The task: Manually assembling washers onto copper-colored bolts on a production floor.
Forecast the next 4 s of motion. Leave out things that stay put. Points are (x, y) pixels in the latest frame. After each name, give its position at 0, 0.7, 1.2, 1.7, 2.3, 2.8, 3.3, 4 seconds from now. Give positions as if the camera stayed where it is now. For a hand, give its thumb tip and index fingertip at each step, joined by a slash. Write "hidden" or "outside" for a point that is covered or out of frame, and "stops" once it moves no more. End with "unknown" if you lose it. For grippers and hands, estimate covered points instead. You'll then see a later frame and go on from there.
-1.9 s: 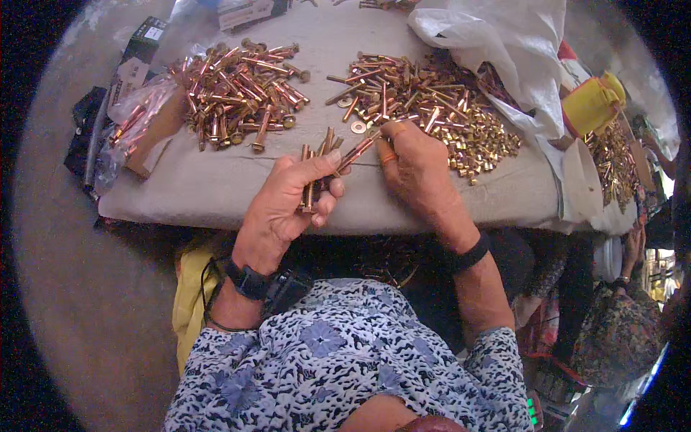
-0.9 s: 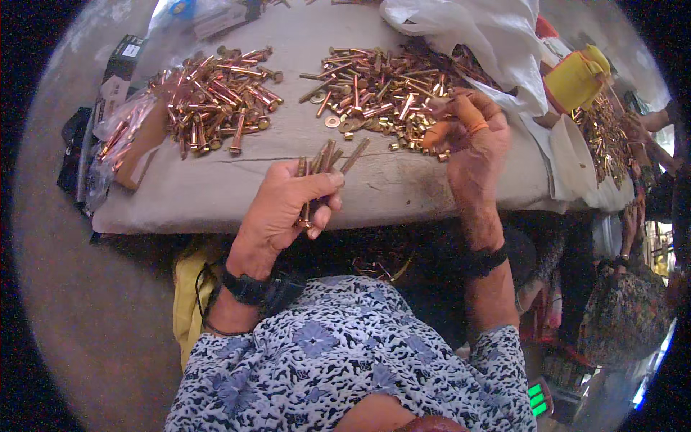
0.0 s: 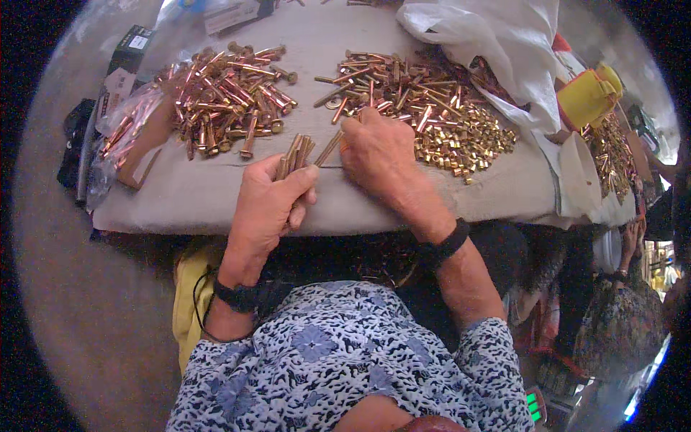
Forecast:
bunch of copper-colored bolts: (295, 159) (312, 161) (327, 170) (335, 171) (341, 174) (341, 169) (365, 185) (331, 168)
copper-colored bolt: (326, 151) (345, 154) (361, 167) (368, 172) (376, 175) (377, 180) (394, 199) (370, 177)
copper-colored sleeve tube: hidden hidden hidden (412, 142) (412, 149) (393, 172) (399, 197) (372, 176)
left hand: (313, 168)/(307, 180) (330, 172)/(323, 185) (346, 183)/(337, 194) (354, 185)/(344, 201) (361, 191)/(353, 201) (362, 186)/(355, 200) (383, 200)/(375, 205) (350, 181)/(349, 184)
right hand: (347, 137)/(355, 135) (372, 136)/(376, 127) (380, 158)/(383, 144) (416, 146)/(419, 113) (422, 148)/(418, 134) (399, 175)/(396, 165) (397, 200)/(394, 198) (406, 156)/(407, 145)

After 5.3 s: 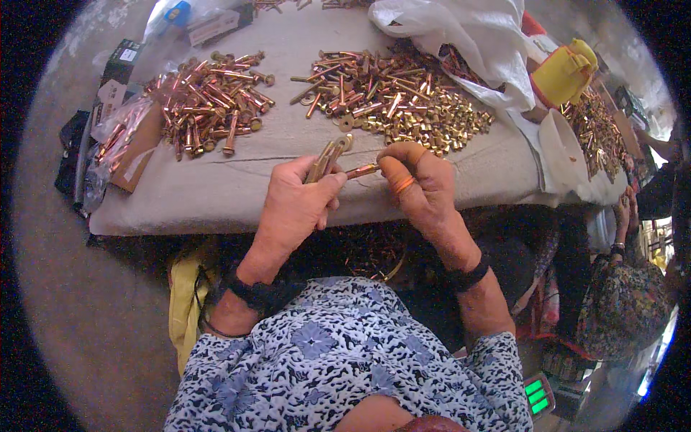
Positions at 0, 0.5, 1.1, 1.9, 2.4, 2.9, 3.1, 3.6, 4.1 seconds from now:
bunch of copper-colored bolts: (325, 163) (327, 161) (329, 165) (329, 164) (331, 169) (243, 127) (266, 154) (296, 171) (186, 94)
copper-colored bolt: (360, 172) (359, 171) (364, 175) (365, 174) (369, 180) (287, 125) (310, 156) (332, 180) hidden
copper-colored sleeve tube: (362, 171) (361, 170) (366, 175) (366, 174) (368, 181) (287, 125) (310, 156) (332, 181) hidden
left hand: (342, 176)/(338, 183) (343, 174)/(340, 183) (347, 178)/(345, 185) (345, 180)/(342, 182) (353, 182)/(347, 189) (266, 136)/(265, 143) (285, 161)/(284, 168) (313, 183)/(311, 189) (209, 89)/(208, 103)
right hand: (384, 163)/(382, 156) (388, 167)/(377, 159) (385, 167)/(388, 171) (391, 169)/(393, 164) (391, 175)/(396, 174) (374, 159)/(373, 126) (361, 169)/(355, 140) (348, 175)/(355, 177) (376, 139)/(378, 131)

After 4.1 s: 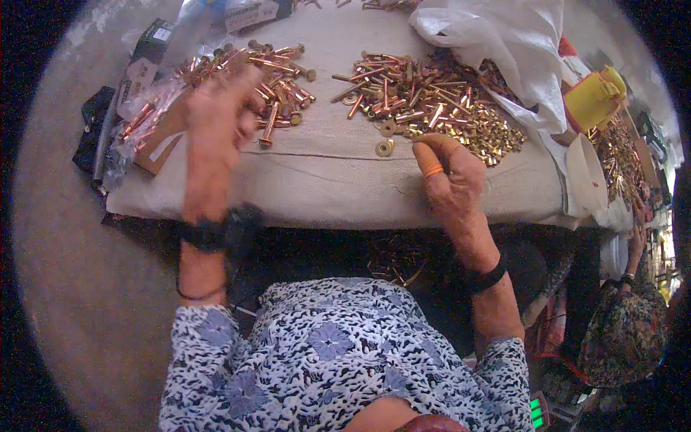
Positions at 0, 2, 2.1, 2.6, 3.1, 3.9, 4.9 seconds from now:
bunch of copper-colored bolts: (225, 81) (342, 157) (343, 157) (354, 160) (357, 160) (345, 161) (347, 164)
copper-colored bolt: hidden (377, 151) (378, 151) (388, 159) (390, 160) (381, 172) (379, 165)
left hand: (250, 78)/(248, 92) (359, 164)/(359, 170) (360, 167)/(358, 173) (372, 169)/(368, 174) (373, 170)/(370, 175) (365, 159)/(367, 170) (365, 173)/(361, 176)
right hand: (416, 147)/(419, 140) (428, 122)/(436, 124) (433, 113)/(445, 123) (426, 115)/(438, 117) (425, 131)/(426, 103) (378, 181)/(379, 165) (419, 158)/(419, 148)

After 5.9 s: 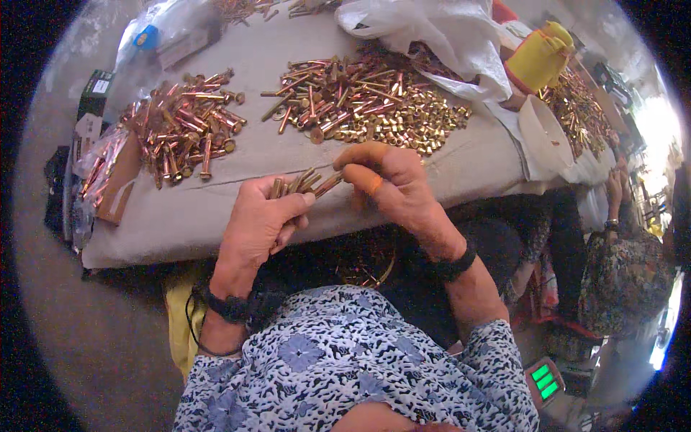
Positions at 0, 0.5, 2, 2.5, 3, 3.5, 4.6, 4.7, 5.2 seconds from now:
bunch of copper-colored bolts: (293, 186) (283, 191) (280, 206) (283, 205) (288, 207) stops
copper-colored bolt: (326, 186) (314, 189) (310, 204) (315, 201) (316, 207) (324, 208) (322, 198) stops
left hand: (309, 198)/(308, 200) (297, 201)/(297, 205) (292, 215)/(291, 215) (296, 215)/(297, 213) (299, 217)/(299, 214) (302, 217)/(297, 215) (296, 215)/(295, 209) stops
right hand: (347, 171)/(340, 165) (335, 179)/(330, 171) (331, 194)/(334, 190) (336, 191)/(340, 188) (340, 193)/(340, 190) (348, 193)/(349, 195) (348, 186)/(348, 186) (342, 185)/(344, 189) (345, 192)/(344, 189)

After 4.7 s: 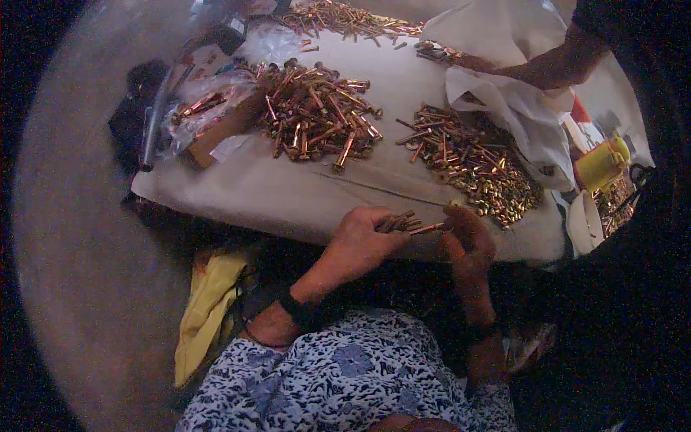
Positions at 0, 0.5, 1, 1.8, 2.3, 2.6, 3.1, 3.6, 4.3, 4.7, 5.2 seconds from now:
bunch of copper-colored bolts: (397, 224) (398, 226) (397, 226) (269, 183) (272, 213) (274, 216) (284, 229) (281, 229) (269, 219) (275, 225) (268, 220)
copper-colored bolt: (426, 229) (425, 231) (424, 231) (300, 171) (307, 199) (308, 202) (317, 213) (314, 216) (304, 208) (312, 214) (305, 209)
left hand: (404, 235)/(399, 230) (403, 235)/(400, 228) (401, 236)/(397, 235) (277, 187)/(274, 177) (281, 216)/(279, 202) (284, 218)/(282, 207) (294, 235)/(287, 215) (282, 232)/(281, 220) (282, 224)/(277, 216) (283, 230)/(279, 219) (279, 221)/(274, 212)
right hand: (449, 225)/(447, 228) (448, 231)/(446, 228) (447, 228)/(444, 231) (394, 126)/(394, 118) (348, 87)/(352, 83) (317, 58)/(325, 47) (262, 69)/(259, 60) (250, 80)/(240, 71) (265, 49)/(272, 35) (258, 74)/(253, 67) (243, 77)/(234, 71)

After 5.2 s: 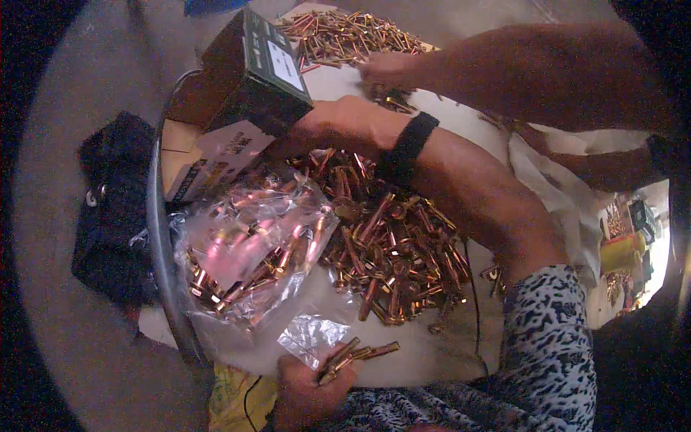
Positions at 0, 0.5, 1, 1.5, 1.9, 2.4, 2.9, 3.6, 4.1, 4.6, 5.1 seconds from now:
bunch of copper-colored bolts: (339, 361) (303, 341) (370, 329) (433, 316) (441, 326) (443, 333) (430, 332) (380, 308) (421, 328) (433, 337) (440, 335)
copper-colored bolt: (379, 350) (342, 325) (403, 317) (458, 311) (458, 329) (462, 332) hidden hidden hidden hidden hidden
left hand: (354, 366)/(342, 348) (326, 345)/(317, 329) (384, 336)/(379, 324) (441, 325)/(432, 315) (443, 338)/(440, 327) (448, 343)/(447, 328) (441, 336)/(440, 321) (403, 311)/(396, 310) (443, 333)/(435, 333) (447, 342)/(435, 340) (452, 342)/(443, 339)
right hand: (275, 151)/(259, 133) (387, 187)/(383, 171) (456, 310)/(458, 297) (482, 337)/(483, 323) (477, 323)/(475, 316) (477, 330)/(480, 324) (491, 336)/(484, 335) (456, 329)/(458, 314) (455, 338)/(451, 325) (474, 323)/(465, 321) (503, 322)/(510, 313)

